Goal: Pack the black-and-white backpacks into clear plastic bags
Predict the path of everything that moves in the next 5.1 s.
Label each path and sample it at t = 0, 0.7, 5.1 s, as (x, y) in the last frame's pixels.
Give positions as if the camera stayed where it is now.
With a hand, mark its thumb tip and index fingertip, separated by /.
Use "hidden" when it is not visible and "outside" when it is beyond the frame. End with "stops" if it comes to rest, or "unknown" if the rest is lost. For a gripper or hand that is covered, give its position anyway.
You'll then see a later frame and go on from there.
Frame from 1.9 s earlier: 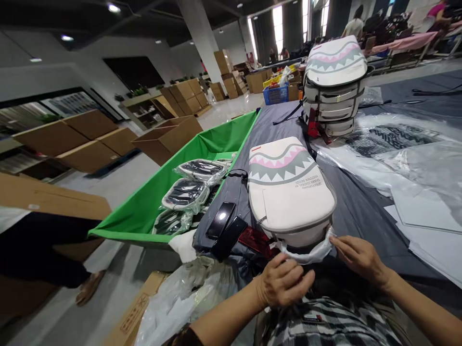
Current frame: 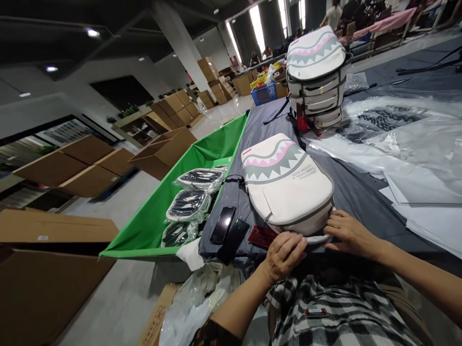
white tissue paper strip: (315, 240) (322, 237) (330, 222)
left hand: (302, 256)/(306, 243) (323, 247)/(318, 238) (343, 248)/(329, 238)
right hand: (324, 241)/(328, 240) (324, 236)/(331, 241) (431, 252)/(411, 257)

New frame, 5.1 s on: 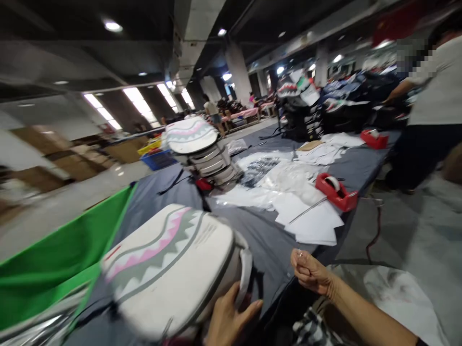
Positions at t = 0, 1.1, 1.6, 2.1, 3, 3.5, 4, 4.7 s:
black-and-white backpack with pink shark-mouth print: (177, 272) (172, 258) (178, 236) (177, 265) (186, 268) (190, 270) (235, 270) (191, 284)
white tissue paper strip: (245, 274) (243, 271) (247, 262) (245, 268) (243, 285) (241, 295) outside outside
left hand: (262, 296)/(252, 293) (242, 284)/(245, 282) unknown
right hand: (300, 253)/(301, 262) (245, 289)/(250, 287) (242, 287)/(249, 287) (247, 269)/(246, 275) (272, 256)/(269, 255) (238, 232)/(240, 244) outside (266, 285)/(260, 270)

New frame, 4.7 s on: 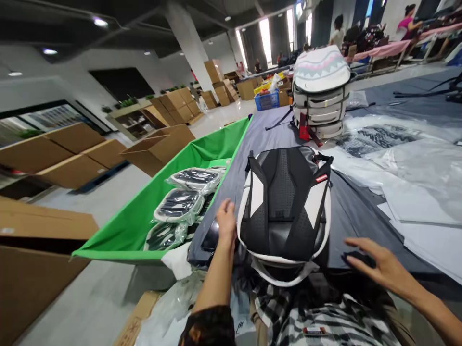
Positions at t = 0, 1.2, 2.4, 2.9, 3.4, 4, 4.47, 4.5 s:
black-and-white backpack with pink shark-mouth print: (284, 207) (282, 193) (281, 194) (263, 203) (264, 197) (281, 192) stops
white tissue paper strip: (283, 283) (256, 257) (256, 258) hidden hidden (251, 249) stops
left hand: (237, 204)/(235, 199) (282, 258)/(281, 250) (278, 253)/(279, 250) (296, 238)/(300, 236) (282, 224)/(282, 229) (284, 248)/(283, 253) (284, 257)/(284, 254) (284, 258)/(284, 254)
right hand: (350, 257)/(344, 240) (372, 282)/(364, 274) (301, 267)/(283, 250) (287, 289)/(283, 268) unknown

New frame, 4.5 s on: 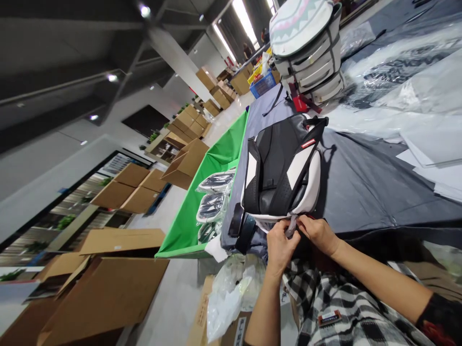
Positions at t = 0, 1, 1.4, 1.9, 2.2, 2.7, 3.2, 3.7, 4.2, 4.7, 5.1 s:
black-and-white backpack with pink shark-mouth print: (283, 171) (274, 177) (272, 176) (275, 170) stops
white tissue paper strip: (263, 228) (261, 227) (261, 227) (274, 234) stops
translucent white tissue paper sheet: hidden (461, 137) (445, 135) (404, 254) (387, 264) (383, 263) (336, 235) (328, 240) (335, 241) (293, 226) (294, 224)
left hand: (294, 229)/(294, 226) (294, 226)/(289, 228) (290, 222)/(289, 224) (404, 265)/(381, 216) (365, 256)/(368, 254) (307, 222)/(314, 224) (328, 238)/(324, 226) (292, 228)/(297, 223) (297, 216)/(297, 215) (288, 225)/(294, 222) (294, 221)/(297, 220)
right hand: (298, 222)/(297, 223) (452, 169)/(461, 170) outside (397, 224)/(412, 238) (359, 243)/(367, 240) (353, 246)/(375, 249) (294, 212)/(307, 216) (298, 219)/(300, 212) (292, 211)/(300, 207) (295, 229)/(293, 224) (298, 232)/(295, 231)

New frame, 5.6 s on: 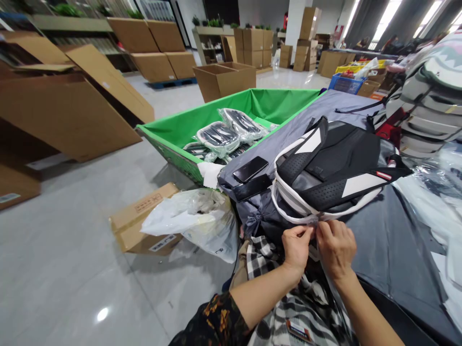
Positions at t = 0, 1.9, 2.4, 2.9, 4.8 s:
black-and-white backpack with pink shark-mouth print: (329, 168) hidden hidden hidden (307, 176)
white tissue paper strip: (290, 219) hidden hidden hidden (282, 216)
translucent white tissue paper sheet: (316, 231) hidden hidden hidden (315, 258)
right hand: (321, 223)/(320, 228) outside outside outside (314, 224)/(320, 233)

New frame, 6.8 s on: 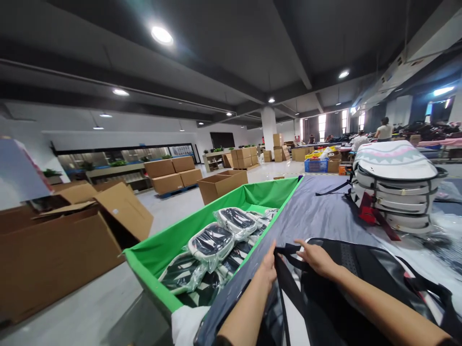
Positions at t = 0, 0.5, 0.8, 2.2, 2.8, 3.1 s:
black-and-white backpack with pink shark-mouth print: (354, 298) (370, 333) (371, 329) outside (361, 323) (353, 315)
left hand: (278, 237)/(280, 250) (307, 219)/(302, 221) (340, 248)/(331, 240) (442, 278)/(445, 274) (376, 342)/outside (327, 248)/(319, 235)
right hand: (296, 254)/(290, 249) (325, 290)/(318, 286) outside outside (348, 254)/(351, 243) (355, 257)/(354, 245)

